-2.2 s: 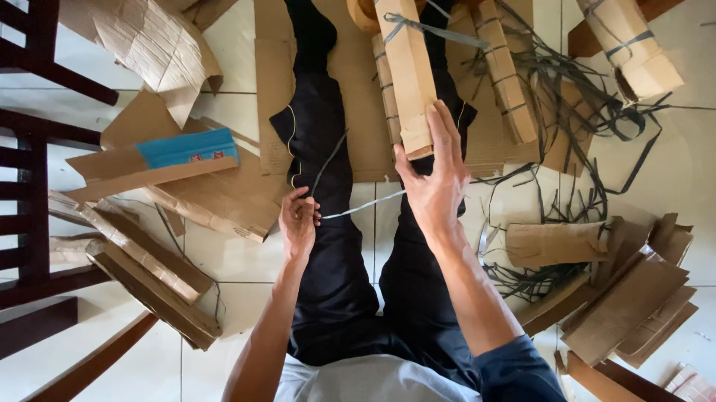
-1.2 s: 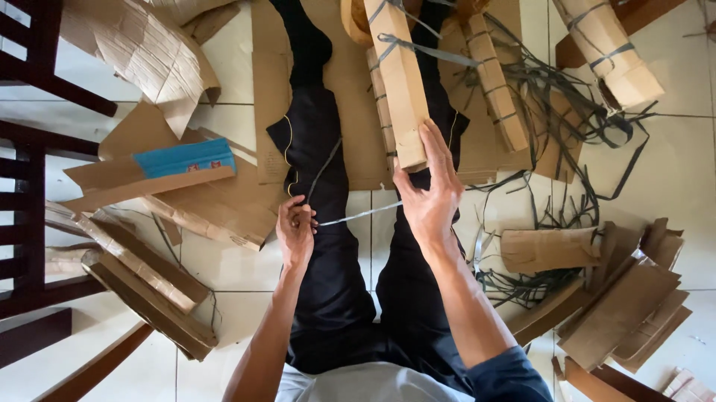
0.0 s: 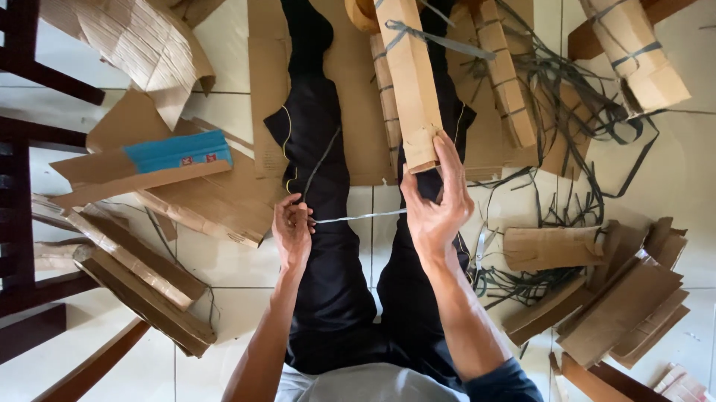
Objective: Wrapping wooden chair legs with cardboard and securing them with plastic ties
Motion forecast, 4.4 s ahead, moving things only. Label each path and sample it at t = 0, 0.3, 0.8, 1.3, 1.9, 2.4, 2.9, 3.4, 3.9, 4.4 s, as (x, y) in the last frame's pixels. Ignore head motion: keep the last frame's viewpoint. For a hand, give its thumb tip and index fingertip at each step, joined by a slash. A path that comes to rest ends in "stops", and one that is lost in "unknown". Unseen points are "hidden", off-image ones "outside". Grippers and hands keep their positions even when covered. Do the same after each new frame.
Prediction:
gray plastic tie strip: (349, 219) (353, 226) (354, 208) (354, 205) (351, 238) (376, 257) (378, 211) (369, 230) (438, 104) (413, 99)
left hand: (302, 204)/(300, 198) (305, 202)/(302, 196) (304, 200)/(302, 195) (304, 201)/(302, 195) (303, 202)/(301, 195) (365, 233)/(374, 213) (344, 220)/(348, 227) (321, 192)/(325, 185) (377, 81)/(367, 109) (392, 104)/(394, 125)
right hand: (405, 165)/(435, 141) (480, 137)/(429, 125) (442, 125)/(401, 130) (441, 117)/(406, 130) (467, 160)/(426, 161) (372, 235)/(362, 213) (466, 199)/(458, 203) (416, 245)/(412, 246) (529, 102)/(529, 127) (406, 115)/(405, 123)

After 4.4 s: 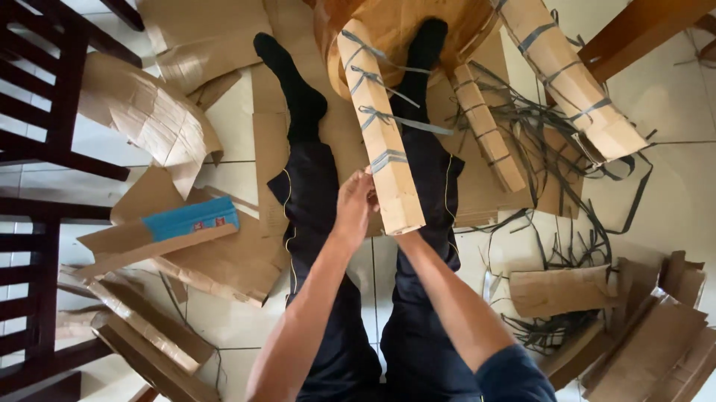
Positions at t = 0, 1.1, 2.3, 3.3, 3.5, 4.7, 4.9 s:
gray plastic tie strip: (388, 160) (370, 154) (388, 162) (390, 153) (397, 153) (353, 190) (351, 208)
left hand: (369, 167)/(372, 185) (352, 148)/(357, 150) (352, 117)/(363, 102) (381, 152)/(383, 153) (390, 159)/(386, 149) (306, 182)/(310, 179) (289, 202)/(295, 198)
right hand: (384, 174)/(385, 181) (385, 158)/(382, 158) (387, 160)/(380, 167) (397, 156)/(394, 155) (408, 151)/(404, 150) (438, 196)/(429, 195) (439, 214)/(436, 214)

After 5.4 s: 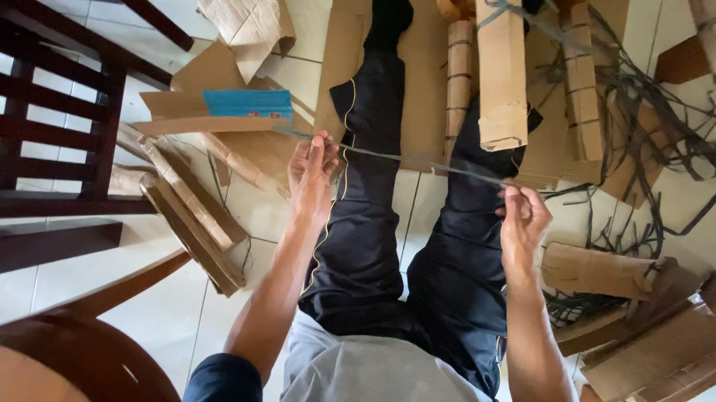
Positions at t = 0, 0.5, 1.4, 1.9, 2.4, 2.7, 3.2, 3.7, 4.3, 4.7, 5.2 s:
gray plastic tie strip: (412, 162) (430, 237) (411, 273) (400, 256) (399, 239) (397, 235) (394, 235) (393, 231) (403, 200) (423, 189) (451, 165)
left hand: (317, 140)/(323, 135) (348, 180)/(358, 182) (410, 236)/(416, 222) (395, 206)/(393, 211) (386, 189)/(385, 165) (382, 187)/(388, 176) (378, 183)/(384, 178) (372, 179)/(379, 178) (340, 152)/(348, 149) (362, 149)/(368, 147) (357, 130)/(372, 138)
right hand: (511, 186)/(509, 184) (565, 259)/(552, 244) (425, 292)/(406, 291) (414, 277)/(396, 277) (416, 270)/(402, 266) (421, 266)/(406, 263) (424, 265)/(408, 263) (422, 265)/(409, 263) (514, 259)/(497, 277) (545, 244)/(537, 257) (616, 203)/(611, 219)

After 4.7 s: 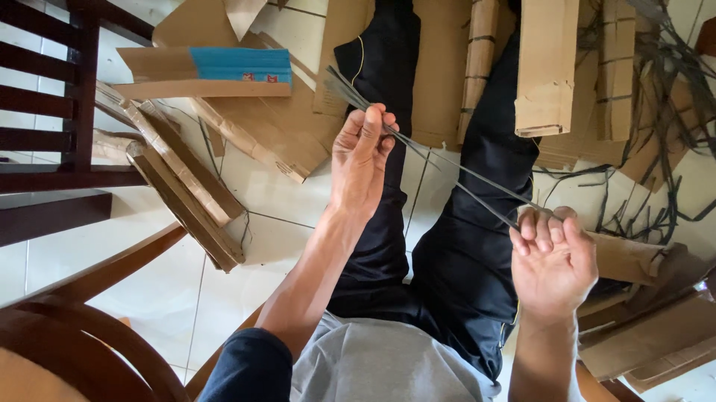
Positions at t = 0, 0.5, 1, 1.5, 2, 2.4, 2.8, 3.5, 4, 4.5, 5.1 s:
gray plastic tie strip: (439, 163) (474, 137) (537, 49) (509, 67) (513, 52) (522, 44) (495, 77) (503, 66) (507, 59) (504, 61) (496, 57)
left hand: (372, 116)/(379, 114) (368, 95)/(386, 104) (444, 7)/(446, 29) (457, 49)/(462, 66) (443, 14)/(447, 37) outside/(452, 0) (448, 46)/(451, 67) (482, 69)/(492, 75) (488, 66)/(504, 67) (487, 53)/(493, 67) (467, 16)/(479, 48)
right hand: (569, 226)/(559, 240) (657, 185)/(649, 202) (671, 49)/(668, 63) (511, 72)/(503, 75) (534, 93)/(533, 92) (580, 82)/(596, 87) (485, 108)/(471, 99) (489, 117)/(471, 98) (519, 111)/(503, 98) (542, 116)/(544, 102) (529, 47)/(533, 46)

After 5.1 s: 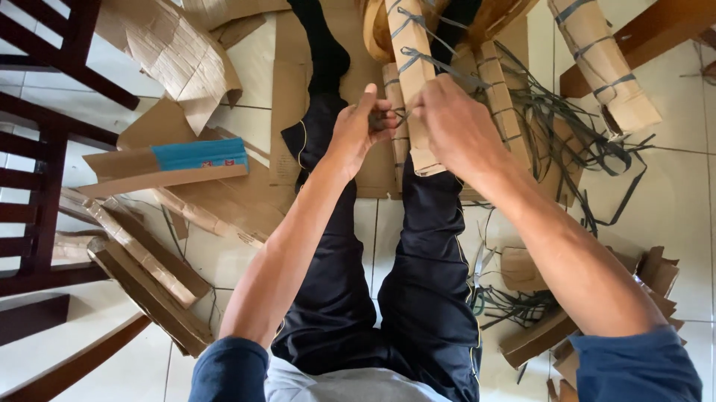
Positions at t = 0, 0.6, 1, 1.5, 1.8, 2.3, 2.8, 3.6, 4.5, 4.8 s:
gray plastic tie strip: (402, 115) (445, 73) (424, 82) (415, 103) (417, 108) (430, 106) (413, 122) (425, 107) (427, 128) (428, 123)
left hand: (372, 87)/(389, 109) (380, 122)/(377, 123) (413, 108)/(393, 110) (426, 92)/(411, 87) (436, 85)/(424, 77) (414, 117)/(418, 122) (426, 95)/(417, 119) (426, 98)/(423, 107) (387, 94)/(394, 114) (386, 92)/(396, 110)
right hand: (423, 106)/(426, 104) (454, 92)/(454, 89) (437, 99)/(434, 100) (419, 103)/(423, 106) (418, 101)/(416, 106) (428, 94)/(425, 103) (429, 123)/(428, 121) (439, 101)/(438, 105) (456, 126)/(455, 136) (453, 144)/(446, 133)

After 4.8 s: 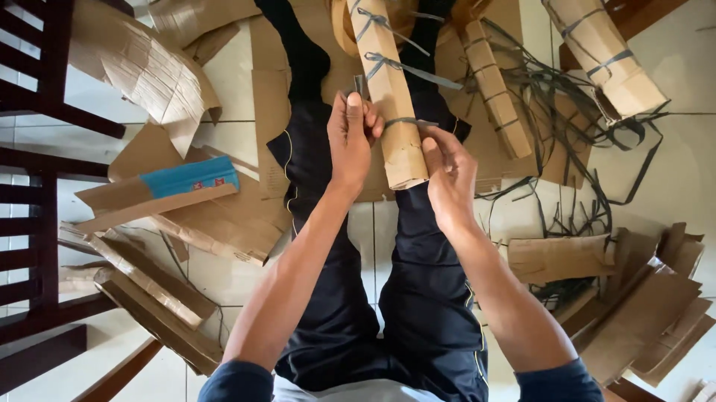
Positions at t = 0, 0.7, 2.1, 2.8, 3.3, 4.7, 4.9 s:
gray plastic tie strip: (398, 121) (392, 120) (405, 85) (394, 92) (388, 92) stops
left hand: (352, 95)/(365, 111) (353, 95)/(366, 112) (412, 79)/(404, 72) (387, 114)/(385, 108) (385, 112)/(383, 107) (405, 120)/(388, 111) (395, 115)/(387, 115)
right hand: (426, 139)/(418, 129) (407, 108)/(401, 111) (398, 105)/(396, 116) (393, 97)/(401, 95) (395, 102)/(391, 93) (396, 95)/(397, 113) (394, 97)/(395, 112)

